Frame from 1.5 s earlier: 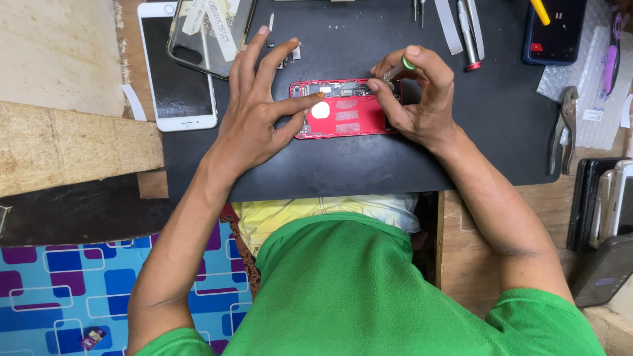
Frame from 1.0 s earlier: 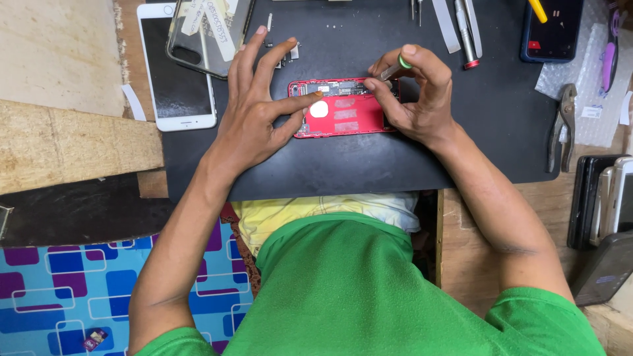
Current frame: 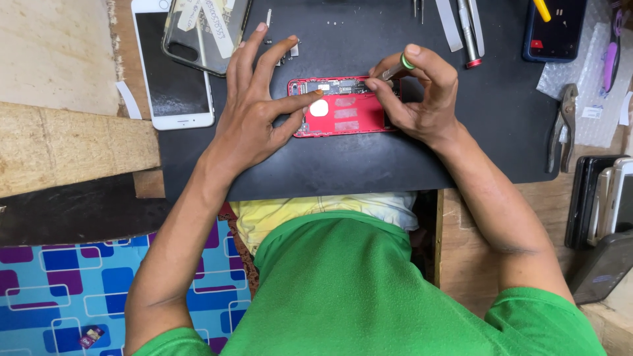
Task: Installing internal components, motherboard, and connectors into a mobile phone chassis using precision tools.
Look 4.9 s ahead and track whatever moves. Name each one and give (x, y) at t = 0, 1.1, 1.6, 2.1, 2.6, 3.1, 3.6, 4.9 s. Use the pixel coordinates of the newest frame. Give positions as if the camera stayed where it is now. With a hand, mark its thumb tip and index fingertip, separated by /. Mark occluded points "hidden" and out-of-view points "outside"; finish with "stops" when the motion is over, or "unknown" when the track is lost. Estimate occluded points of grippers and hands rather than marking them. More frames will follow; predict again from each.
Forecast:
green-capped precision screwdriver: (394, 69) (403, 59) (413, 54) (420, 48) (412, 11) (384, 0) outside (379, 58)
left hand: (307, 103)/(326, 97) (307, 101)/(326, 89) (305, 103)/(322, 91) (326, 118)/(331, 86) (323, 114)/(330, 86) (323, 114)/(330, 82) (323, 115)/(329, 82) (322, 114)/(332, 87)
right hand: (372, 78)/(409, 55) (386, 71)/(431, 35) (396, 64)/(448, 24) (403, 57)/(462, 19) (417, 4)/outside outside outside (366, 66)/(406, 30)

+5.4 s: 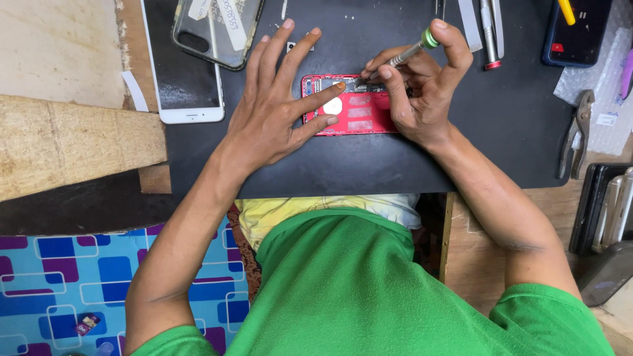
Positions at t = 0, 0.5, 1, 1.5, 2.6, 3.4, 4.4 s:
green-capped precision screwdriver: (400, 58) (395, 64) (378, 71) (379, 69) (406, 57) outside outside
right hand: (383, 67)/(430, 29) (377, 73)/(423, 38) (371, 81)/(398, 50) (368, 76)/(397, 48) (389, 66)/(436, 35) outside outside

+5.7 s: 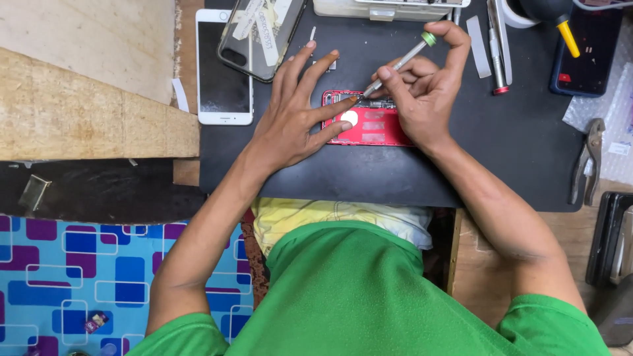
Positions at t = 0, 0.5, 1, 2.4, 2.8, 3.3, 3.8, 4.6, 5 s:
green-capped precision screwdriver: (398, 66) (391, 70) (392, 72) (404, 60) (386, 67) (382, 67) (370, 66) (367, 66) (362, 70)
left hand: (350, 122)/(357, 103) (349, 117)/(352, 106) (345, 112)/(353, 107) (346, 121)/(354, 104) (324, 103)/(326, 94) (321, 102)/(322, 92) stops
right hand: (382, 67)/(425, 38) (375, 72)/(419, 46) (377, 70)/(421, 46) (389, 60)/(438, 30) (372, 73)/(414, 45) (370, 73)/(408, 43) (360, 71)/(394, 40) (356, 72)/(389, 39) (350, 79)/(380, 51)

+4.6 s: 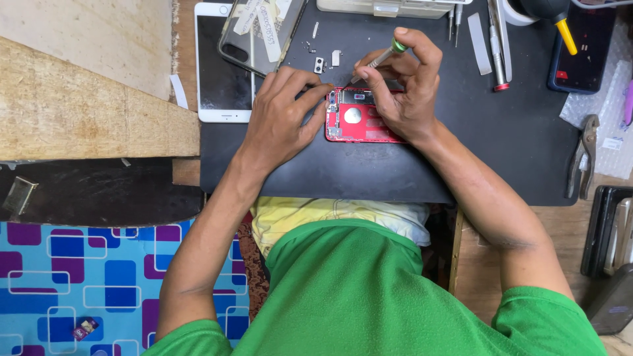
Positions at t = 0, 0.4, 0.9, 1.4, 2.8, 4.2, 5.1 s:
green-capped precision screwdriver: (376, 62) (371, 67) (364, 68) (356, 65) (418, 39) (422, 16) (426, 16)
right hand: (363, 69)/(400, 35) (357, 76)/(391, 48) (354, 78)/(379, 47) (349, 77)/(365, 39) (404, 41)/(461, 12) (413, 17)/outside (418, 17)/outside

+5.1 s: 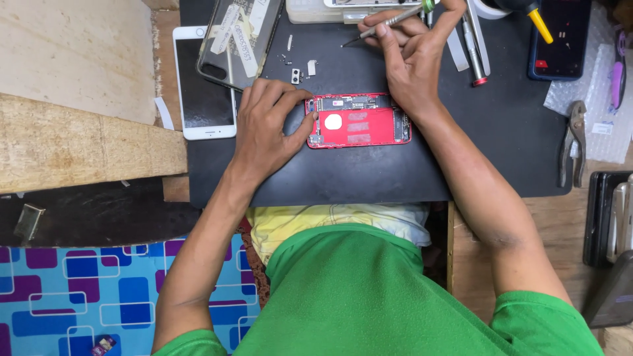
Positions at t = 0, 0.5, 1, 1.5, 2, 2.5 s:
green-capped precision screwdriver: (389, 23) (422, 8) outside (454, 13) stops
silver metal tweezers: (480, 38) (480, 38) (480, 38) (480, 38) (484, 11) (484, 11)

